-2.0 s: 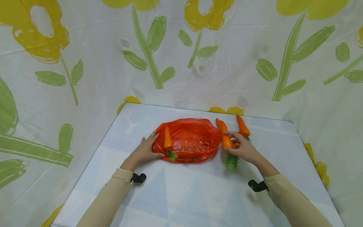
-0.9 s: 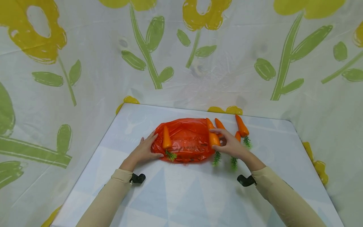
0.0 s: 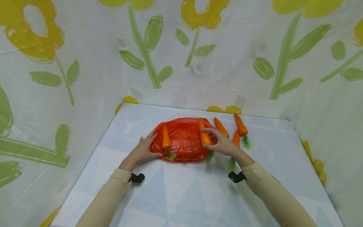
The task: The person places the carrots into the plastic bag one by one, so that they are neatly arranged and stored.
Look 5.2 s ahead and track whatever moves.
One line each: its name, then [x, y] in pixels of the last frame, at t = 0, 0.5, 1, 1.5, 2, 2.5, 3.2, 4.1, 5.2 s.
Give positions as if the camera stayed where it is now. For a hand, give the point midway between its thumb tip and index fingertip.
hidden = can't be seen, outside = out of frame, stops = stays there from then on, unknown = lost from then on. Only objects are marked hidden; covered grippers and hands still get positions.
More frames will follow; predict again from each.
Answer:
orange toy carrot with green leaves: [204, 136] [200, 136] [194, 137] [189, 137] [185, 137] [180, 137] [176, 138] stops
right hand: [202, 139] [197, 138] [191, 140] [186, 140] [181, 140] [176, 140] [172, 141] stops

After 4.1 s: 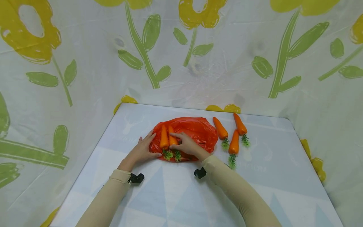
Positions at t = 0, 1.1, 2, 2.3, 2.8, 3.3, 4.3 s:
right hand: [168, 140] [170, 140] [175, 140] [178, 141] [185, 138] [193, 136] [206, 133]

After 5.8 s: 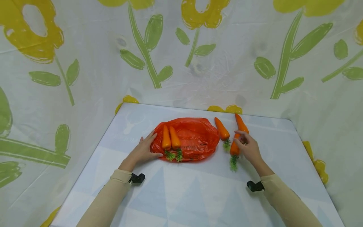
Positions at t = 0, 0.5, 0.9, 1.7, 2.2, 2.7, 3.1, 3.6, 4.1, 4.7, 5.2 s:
orange toy carrot with green leaves: [235, 146] [235, 146] [235, 144] [236, 144] [236, 144] [235, 143] [236, 143] [236, 142] [235, 140] [233, 139] [229, 136]
right hand: [234, 136] [236, 139] [234, 142] [232, 144] [232, 145] [231, 144] [232, 144] [233, 143] [233, 142] [230, 141] [226, 140]

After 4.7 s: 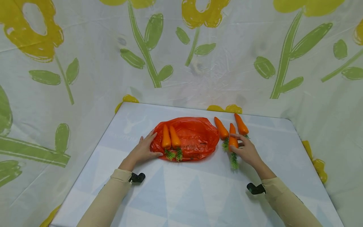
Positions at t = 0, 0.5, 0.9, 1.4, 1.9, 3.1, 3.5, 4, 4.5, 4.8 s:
orange toy carrot with green leaves: [233, 138] [229, 136] [226, 134] [220, 135] [214, 133] [194, 136] [191, 140] [189, 140] [186, 139] [185, 140]
right hand: [230, 141] [226, 139] [223, 138] [217, 137] [210, 136] [191, 139] [187, 142] [184, 142] [182, 142] [181, 143]

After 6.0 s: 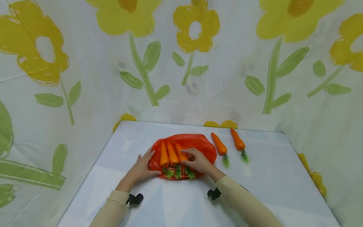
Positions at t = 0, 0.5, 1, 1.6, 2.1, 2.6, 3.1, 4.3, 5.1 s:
right hand: [179, 157] [184, 156] [191, 157] [201, 152] [210, 149] [219, 148] [229, 146] [237, 143] [235, 147]

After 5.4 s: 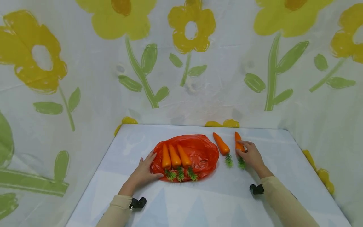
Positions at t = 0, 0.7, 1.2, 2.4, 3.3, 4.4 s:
orange toy carrot with green leaves: [239, 143] [240, 146] [240, 145] [237, 144] [232, 143] [219, 144]
right hand: [237, 146] [237, 148] [237, 148] [235, 147] [230, 146] [218, 149]

